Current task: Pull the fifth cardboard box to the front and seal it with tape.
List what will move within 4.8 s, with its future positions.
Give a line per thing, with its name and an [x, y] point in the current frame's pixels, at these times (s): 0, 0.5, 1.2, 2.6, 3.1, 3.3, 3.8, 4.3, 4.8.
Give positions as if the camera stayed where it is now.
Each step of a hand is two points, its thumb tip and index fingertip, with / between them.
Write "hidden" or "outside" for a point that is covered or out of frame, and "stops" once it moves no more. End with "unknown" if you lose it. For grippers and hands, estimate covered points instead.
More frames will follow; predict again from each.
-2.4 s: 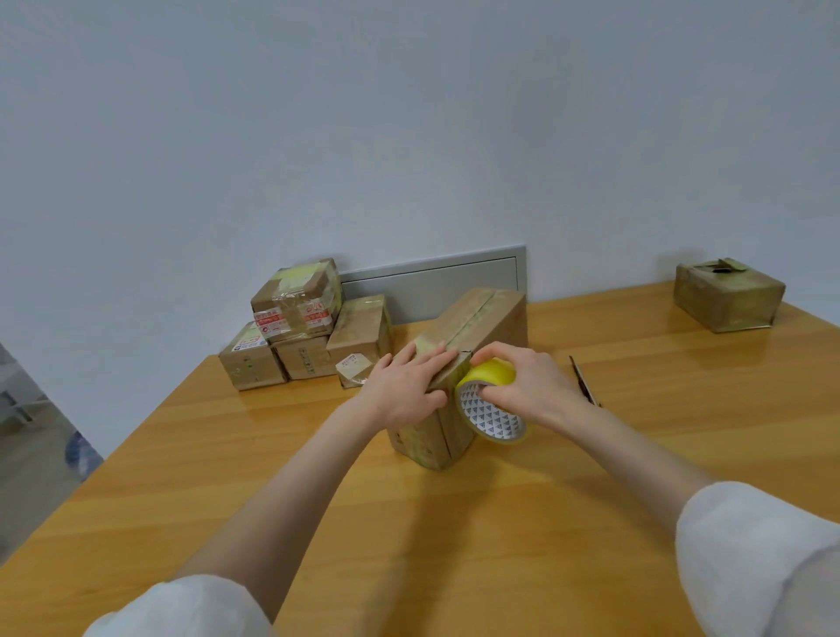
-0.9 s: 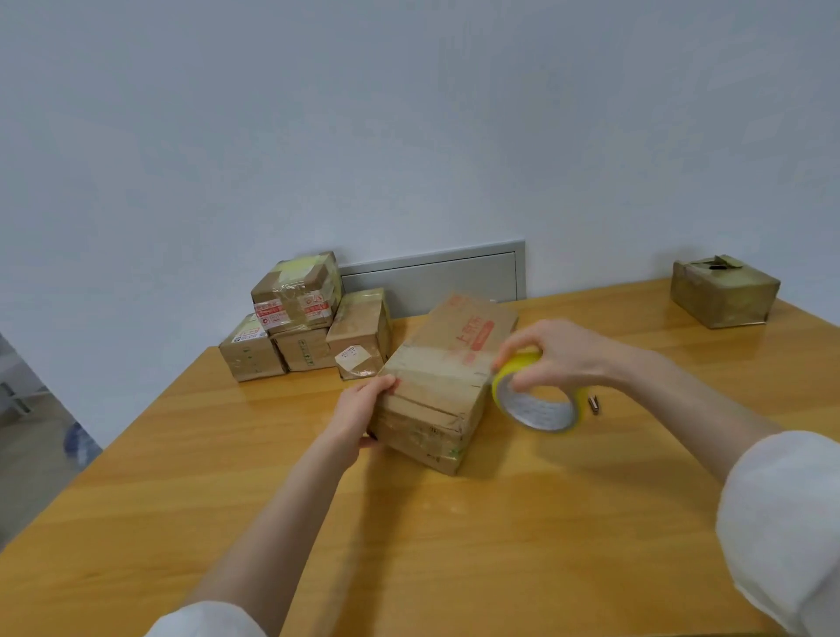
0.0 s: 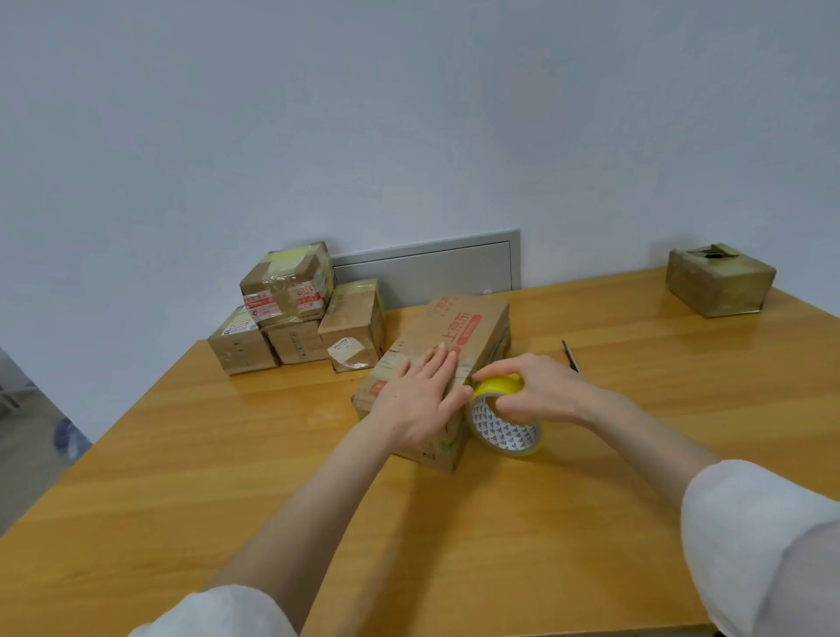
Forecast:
yellow tape roll: [504, 416] [501, 406] [393, 310] [474, 411] [470, 404] [472, 395] [458, 332] [440, 327] [411, 327]
left hand: [467, 384]/[452, 345] [452, 403]/[429, 346] [427, 372]/[372, 339] [437, 378]/[388, 312] [431, 382]/[433, 317] [424, 374]/[393, 327] [397, 352]/[395, 364] [459, 407]/[380, 322] [445, 404]/[373, 353]
right hand: [501, 405]/[467, 376] [513, 416]/[496, 354] [391, 316]/[399, 269] [457, 390]/[450, 365] [452, 379]/[444, 357] [444, 371]/[440, 348] [460, 334]/[467, 292] [444, 330]/[450, 278] [412, 338]/[427, 296]

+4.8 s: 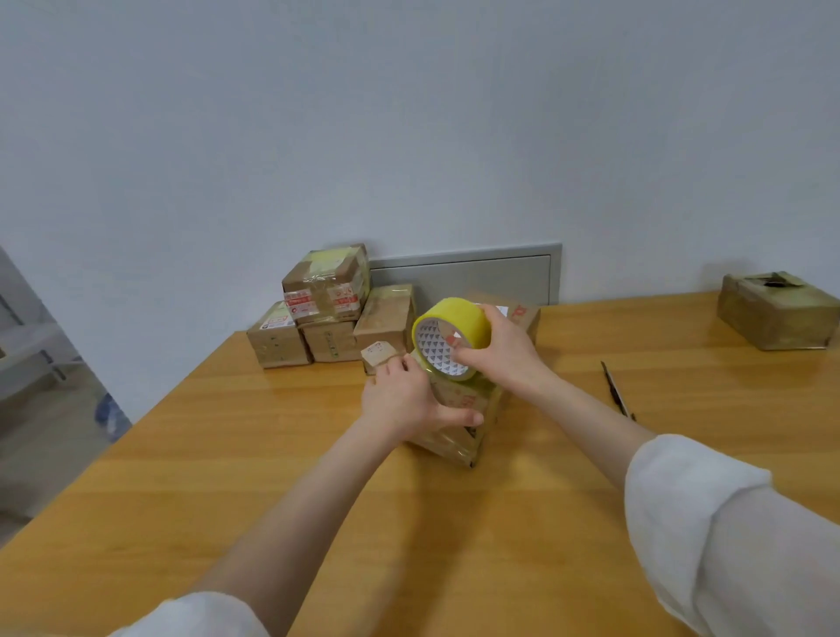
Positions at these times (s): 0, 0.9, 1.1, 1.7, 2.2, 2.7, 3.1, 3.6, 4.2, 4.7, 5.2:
long cardboard box with red print: [465, 382] [482, 379] [479, 369] [488, 372] [489, 372] [489, 373] [495, 385] [482, 380] [476, 377] [482, 371] [489, 371]
yellow tape roll: [449, 338] [507, 370] [541, 393] [543, 426] [542, 420] [547, 416] [525, 326] [458, 319] [525, 351] [559, 404] [535, 418]
left hand: [480, 419]/[408, 360] [481, 437]/[420, 359] [478, 433]/[417, 358] [476, 431]/[429, 375] [502, 394]/[489, 351] [499, 412]/[479, 339] [468, 358]/[469, 372] [489, 389]/[426, 347] [471, 382]/[420, 354] [473, 381]/[417, 349] [481, 379]/[492, 334]
right hand: [450, 349]/[467, 307] [483, 355]/[474, 328] [504, 373]/[492, 358] [527, 413]/[495, 384] [535, 409]/[508, 378] [551, 440]/[550, 361] [500, 295]/[515, 276] [463, 325]/[461, 273] [506, 338]/[488, 313] [538, 389]/[509, 357] [519, 401]/[498, 362]

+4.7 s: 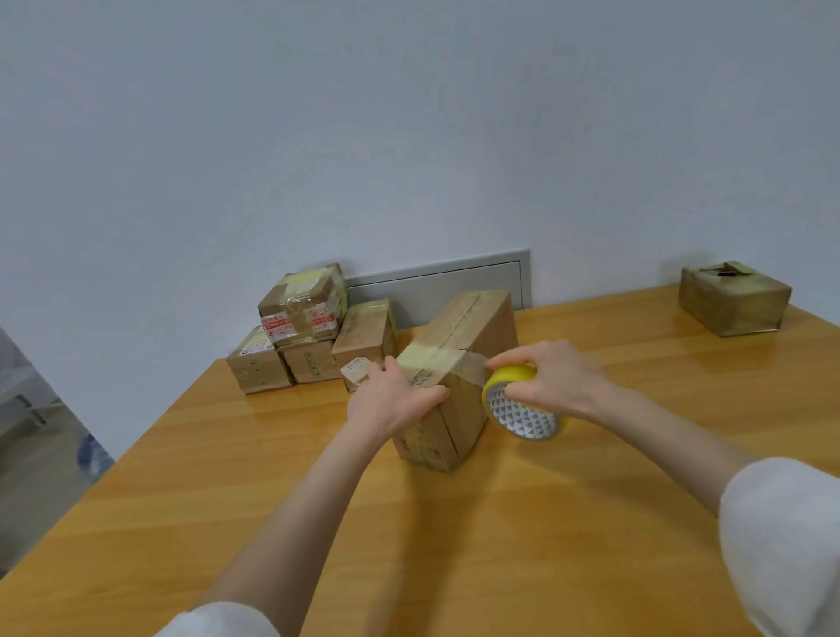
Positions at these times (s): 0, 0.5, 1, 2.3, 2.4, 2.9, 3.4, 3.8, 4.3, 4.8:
long cardboard box with red print: [454, 378] [460, 378] [457, 378] [422, 386] [422, 385] [403, 386] [400, 386] [397, 387] [391, 382] [391, 382]
yellow tape roll: [522, 403] [506, 417] [508, 419] [522, 419] [518, 417] [503, 416] [524, 416] [522, 403] [497, 401] [497, 401]
slim metal utility knife: [583, 380] [583, 380] [583, 380] [583, 380] [583, 380] [583, 380] [583, 380] [583, 380] [600, 384] [576, 363]
left hand: [446, 388]/[393, 362] [454, 386]/[462, 342] [466, 380]/[439, 315] [429, 388]/[404, 350] [426, 387]/[402, 351] [415, 383]/[382, 351] [411, 383]/[378, 360] [434, 377]/[388, 347] [476, 358]/[479, 331] [479, 342]/[488, 328]
right hand: [505, 391]/[478, 362] [492, 404]/[470, 369] [491, 405]/[471, 367] [489, 386]/[507, 391] [490, 380]/[514, 404] [487, 388]/[503, 406] [490, 381]/[514, 388] [493, 359]/[507, 358] [571, 389]/[587, 388] [568, 381]/[564, 383]

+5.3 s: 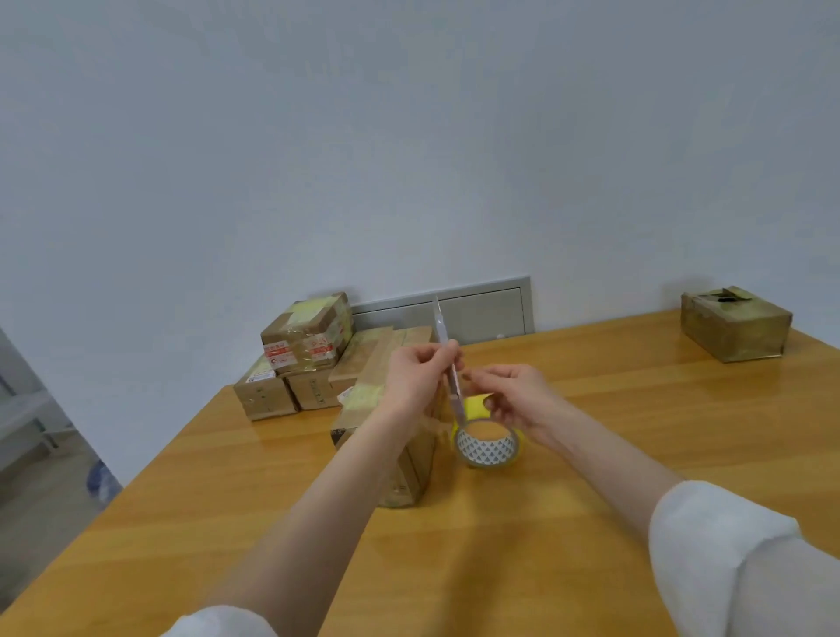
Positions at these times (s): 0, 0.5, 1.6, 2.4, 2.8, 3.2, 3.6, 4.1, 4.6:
yellow tape roll: [486, 432] [484, 437] [502, 444] [495, 439] stops
slim metal utility knife: [450, 364] [405, 406] [414, 410] [435, 397] [436, 425] [432, 424] [436, 423] [439, 424] [443, 418]
left hand: [453, 343]/[464, 362] [413, 384]/[415, 407] [421, 403]/[410, 419] [433, 400]/[422, 415] [430, 426]/[426, 442] [418, 433]/[423, 444] [426, 430]/[427, 444] stops
right hand: [468, 379]/[462, 381] [434, 423]/[455, 408] [465, 408]/[473, 414] [461, 402]/[472, 410] [462, 401]/[473, 410] [463, 401]/[473, 412] stops

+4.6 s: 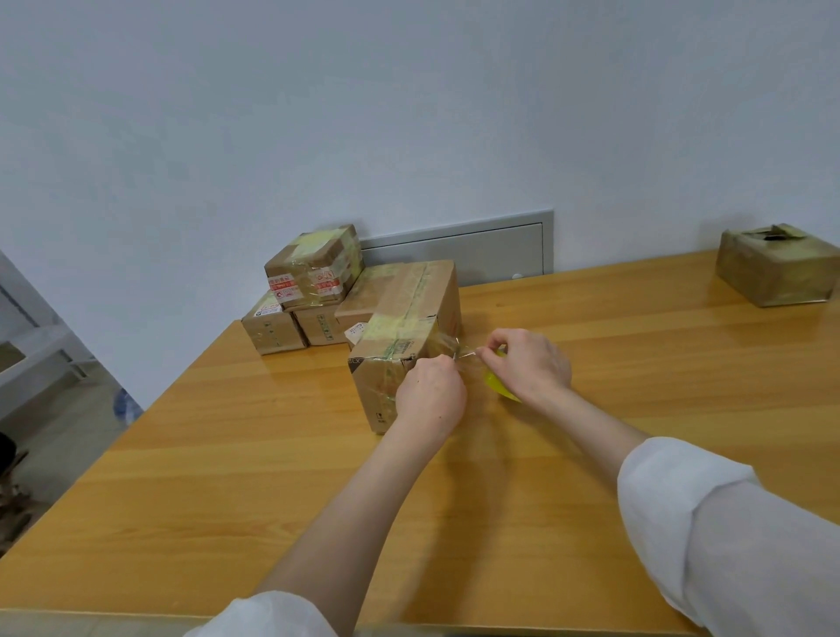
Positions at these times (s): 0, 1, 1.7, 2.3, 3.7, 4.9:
yellow tape roll: [507, 376] [511, 369] [510, 373] [532, 378] [616, 374] [588, 374]
slim metal utility knife: [455, 353] [457, 344] [467, 351] [475, 357] [505, 431] [505, 431]
left hand: [437, 371]/[441, 378] [451, 349]/[440, 366] [446, 363]/[447, 364] [461, 363]/[463, 379] [561, 308]/[569, 308] [557, 333]/[575, 322]
right hand: [477, 343]/[488, 355] [483, 338]/[494, 349] [482, 347]/[492, 360] [513, 323]/[518, 340] [594, 336]/[597, 335] [569, 347]/[570, 345]

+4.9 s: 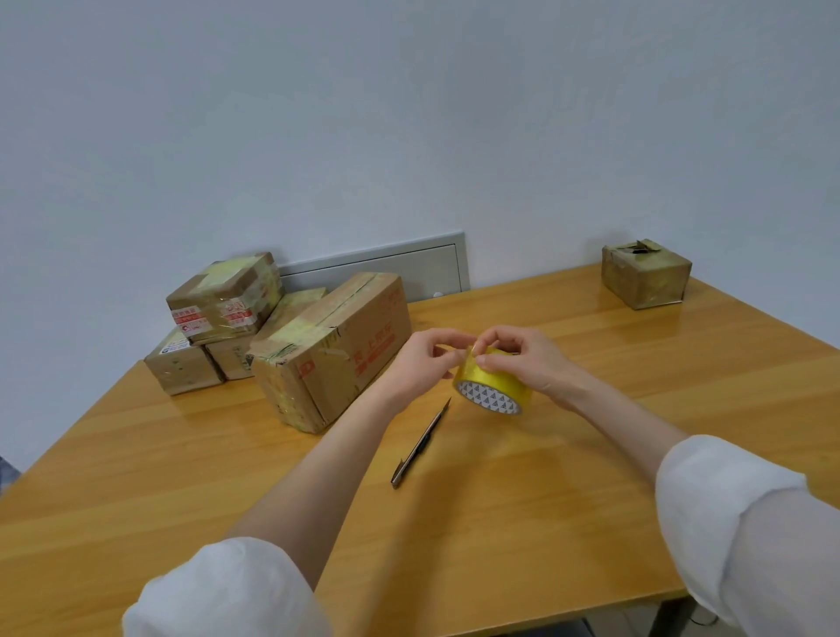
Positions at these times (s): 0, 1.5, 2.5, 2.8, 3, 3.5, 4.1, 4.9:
yellow tape roll: [491, 382] [481, 381] [498, 361] [504, 359] [499, 361] [495, 355] [506, 365] [581, 372]
left hand: [464, 347]/[479, 335] [452, 339]/[453, 346] [471, 333]/[478, 332] [476, 330]/[480, 332] [473, 327]/[473, 309] [470, 332]/[473, 332] [443, 407]/[422, 398] [452, 351]/[458, 349]
right hand: [474, 358]/[473, 357] [463, 357]/[464, 352] [487, 355]/[476, 318] [489, 347]/[479, 321] [486, 350]/[481, 321] [482, 347]/[480, 317] [493, 359]/[489, 333] [479, 335]/[487, 327]

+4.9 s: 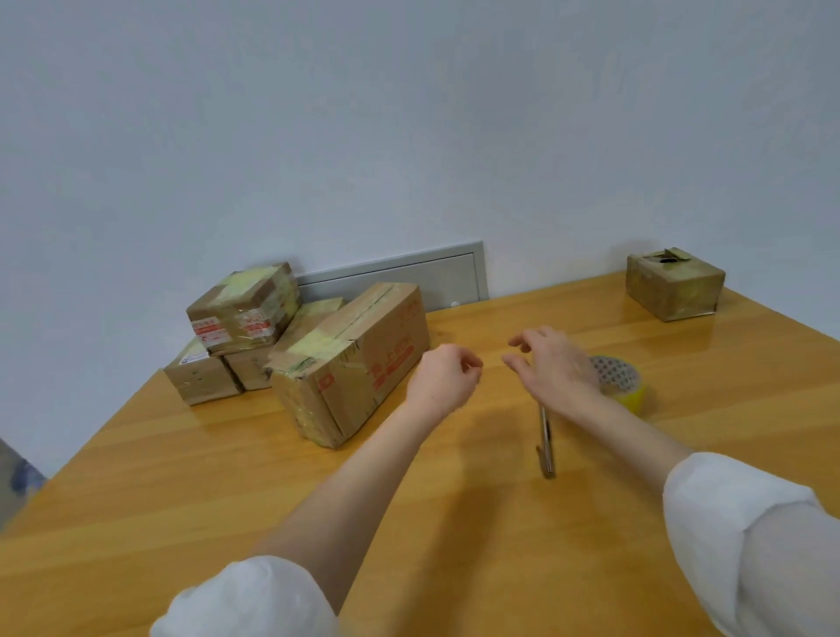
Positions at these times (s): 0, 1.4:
long cardboard box with red print: [350, 363] [408, 376]
left hand: [474, 365]/[480, 363] [421, 392]/[411, 351]
right hand: [502, 350]/[509, 341] [441, 348]/[459, 334]

